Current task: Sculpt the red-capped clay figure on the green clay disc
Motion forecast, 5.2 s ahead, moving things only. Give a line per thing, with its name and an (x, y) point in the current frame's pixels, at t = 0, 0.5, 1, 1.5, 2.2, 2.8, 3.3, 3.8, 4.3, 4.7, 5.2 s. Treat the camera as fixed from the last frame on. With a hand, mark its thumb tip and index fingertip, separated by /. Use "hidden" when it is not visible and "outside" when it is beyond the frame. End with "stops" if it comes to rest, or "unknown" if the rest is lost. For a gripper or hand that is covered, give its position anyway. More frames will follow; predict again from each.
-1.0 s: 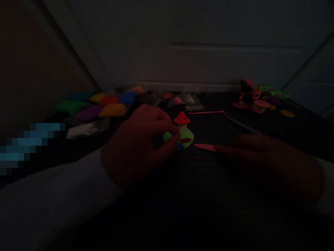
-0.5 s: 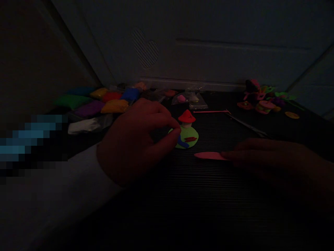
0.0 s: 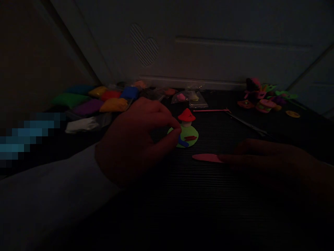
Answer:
pink plastic clay knife: (211, 158) (210, 155) (211, 159) (210, 162) (213, 152) (210, 159) (210, 164) (210, 165) (217, 144) stops
left hand: (178, 131)/(179, 132) (179, 133)/(178, 133) (177, 134)/(178, 134) (179, 134)/(179, 134) (179, 133)/(180, 133) (178, 134)/(179, 134) (179, 134)/(179, 133) (179, 135)/(181, 134) (185, 144)/(187, 141) (198, 159)/(200, 156) (197, 157)/(197, 157)
right hand: (243, 166)/(218, 159) (237, 167)/(217, 161) (237, 167)/(220, 162) (239, 170)/(217, 162) (239, 162)/(221, 153) (236, 168)/(218, 163) (238, 170)/(220, 166) (238, 169)/(219, 166) (240, 155)/(226, 147) (240, 155)/(227, 153) (241, 158)/(224, 154)

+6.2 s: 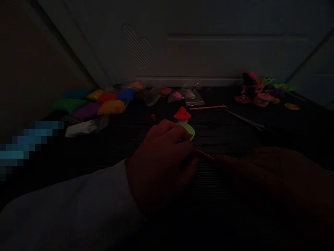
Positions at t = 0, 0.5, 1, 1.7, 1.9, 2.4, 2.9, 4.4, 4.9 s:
pink plastic clay knife: (207, 155) (213, 144) (217, 137) (213, 145) (214, 147) (208, 154) (206, 158) (214, 148) hidden
left hand: (195, 157)/(194, 157) (184, 147)/(188, 145) (198, 160)/(196, 158) (191, 153)/(194, 151) (188, 147)/(190, 145) (181, 136)/(182, 136) (181, 136)/(182, 136) (195, 142)/(185, 152) (185, 128)/(175, 142)
right hand: (239, 175)/(217, 161) (241, 157)/(223, 147) (240, 150)/(231, 145) (237, 153)/(223, 147) (240, 152)/(223, 148) (234, 159)/(213, 154) (233, 164)/(210, 159) (232, 150)/(240, 163) unknown

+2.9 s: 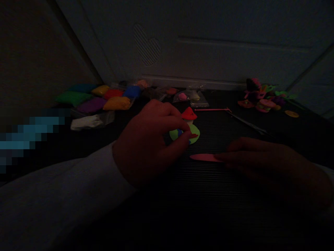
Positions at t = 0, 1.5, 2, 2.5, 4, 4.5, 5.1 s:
pink plastic clay knife: (209, 158) (217, 148) hidden hidden (211, 150) (210, 147) (210, 150)
left hand: (188, 134)/(188, 135) (201, 141)/(190, 151) (192, 127)/(180, 140) (201, 149)/(190, 156) (196, 138)/(188, 142) (195, 157)/(195, 156) (198, 157)/(196, 157)
right hand: (235, 165)/(214, 159) (236, 151)/(243, 164) unknown

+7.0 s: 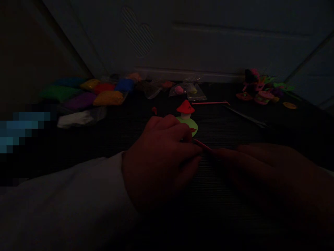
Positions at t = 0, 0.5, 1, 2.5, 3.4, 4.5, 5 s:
pink plastic clay knife: (205, 146) (205, 146) (205, 146) (212, 132) (221, 151) (214, 144) (213, 149)
left hand: (198, 157)/(200, 156) (198, 158)/(200, 157) (198, 158)/(200, 155) (192, 154)/(199, 152) (194, 154)/(200, 151) (194, 153)/(202, 150) (187, 148)/(199, 150)
right hand: (232, 171)/(214, 155) (231, 170)/(212, 154) (229, 170)/(211, 155) (234, 151)/(216, 136) (241, 148)/(231, 147) (233, 141)/(221, 139) (232, 146)/(220, 144)

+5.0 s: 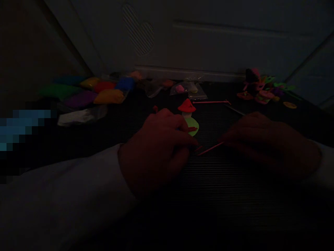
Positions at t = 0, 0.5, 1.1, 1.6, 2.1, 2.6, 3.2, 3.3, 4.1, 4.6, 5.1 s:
pink plastic clay knife: (213, 148) (209, 145) (208, 145) (215, 135) (207, 142) (204, 143) (199, 145) (199, 145) (212, 137) (214, 150) (209, 152)
left hand: (187, 147)/(199, 149) (189, 150)/(202, 151) (189, 150)/(201, 151) (189, 149)/(193, 149) (195, 155)/(194, 144) (194, 154)/(194, 143) (195, 151)/(194, 140) (195, 151)/(194, 140) (189, 151)/(191, 141) (190, 149)/(194, 151) (195, 153)/(200, 153)
right hand: (233, 145)/(220, 143) (226, 142)/(214, 141) (225, 141)/(214, 141) (232, 140)/(222, 134) (223, 144)/(214, 142) (218, 143)/(206, 142) (217, 147)/(204, 145) (217, 148)/(205, 147) (231, 135)/(219, 135) (230, 138)/(216, 140) (225, 139)/(210, 142)

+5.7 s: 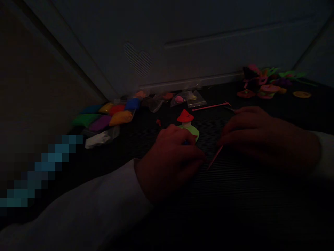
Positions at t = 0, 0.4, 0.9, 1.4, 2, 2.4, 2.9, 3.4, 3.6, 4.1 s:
pink plastic clay knife: (216, 156) (221, 162) (222, 160) (222, 160) (220, 139) stops
left hand: (200, 161)/(207, 160) (197, 158)/(209, 160) (198, 160)/(211, 162) (200, 162)/(211, 162) (193, 158)/(202, 158) (200, 167)/(214, 162) (202, 173)/(213, 166) (197, 163)/(209, 162) (198, 164)/(210, 164) (201, 164)/(210, 164)
right hand: (233, 143)/(218, 146) (246, 153)/(226, 153) (252, 155)/(233, 154) (250, 156)/(231, 155) (245, 143)/(229, 139) (241, 148)/(227, 144) (241, 147)/(228, 145) (238, 171)/(219, 166) (232, 170)/(214, 168) (233, 168)/(212, 165)

